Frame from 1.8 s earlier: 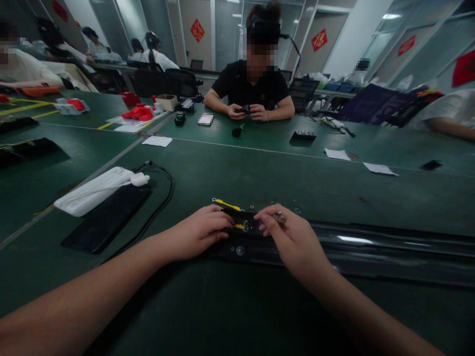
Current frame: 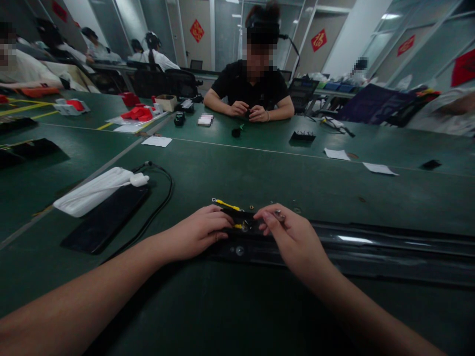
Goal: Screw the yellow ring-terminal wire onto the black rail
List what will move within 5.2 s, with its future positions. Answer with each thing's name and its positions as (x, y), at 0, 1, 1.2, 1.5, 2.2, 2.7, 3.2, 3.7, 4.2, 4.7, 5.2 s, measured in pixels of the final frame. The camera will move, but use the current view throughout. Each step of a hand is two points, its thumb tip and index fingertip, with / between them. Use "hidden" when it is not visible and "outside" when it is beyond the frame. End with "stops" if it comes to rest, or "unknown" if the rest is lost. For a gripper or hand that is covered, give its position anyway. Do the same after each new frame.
right hand: (265, 213)/(257, 218) (262, 221)/(254, 228) (261, 218)/(253, 225) (264, 215)/(256, 221) (270, 209)/(264, 218) (264, 214)/(257, 221) (261, 217)/(253, 222) (260, 219)/(252, 223) stops

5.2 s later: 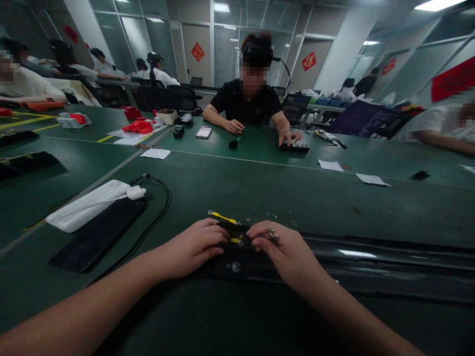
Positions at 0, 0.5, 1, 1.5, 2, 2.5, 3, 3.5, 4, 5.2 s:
right hand: (256, 237)/(250, 241) (254, 240)/(251, 243) (255, 238)/(249, 241) (257, 236)/(251, 239) (256, 239)/(253, 238) (259, 239)/(258, 236) (260, 237)/(258, 235) (256, 242)/(256, 243) (259, 239)/(258, 242) (268, 232)/(266, 236)

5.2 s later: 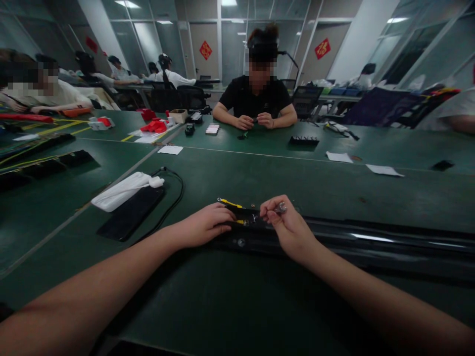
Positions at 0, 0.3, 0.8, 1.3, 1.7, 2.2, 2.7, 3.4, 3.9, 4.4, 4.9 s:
small silver socket wrench: (271, 212) (266, 215) (262, 217) (261, 218) (262, 217) stops
right hand: (269, 210)/(267, 213) (265, 214)/(262, 217) (261, 218)/(256, 218) (262, 219)/(256, 219) (262, 217)/(257, 218) (262, 217)/(256, 218) (261, 216)/(256, 217) (263, 216)/(257, 215) (262, 215)/(256, 217) (267, 211)/(261, 212) (264, 213)/(257, 213)

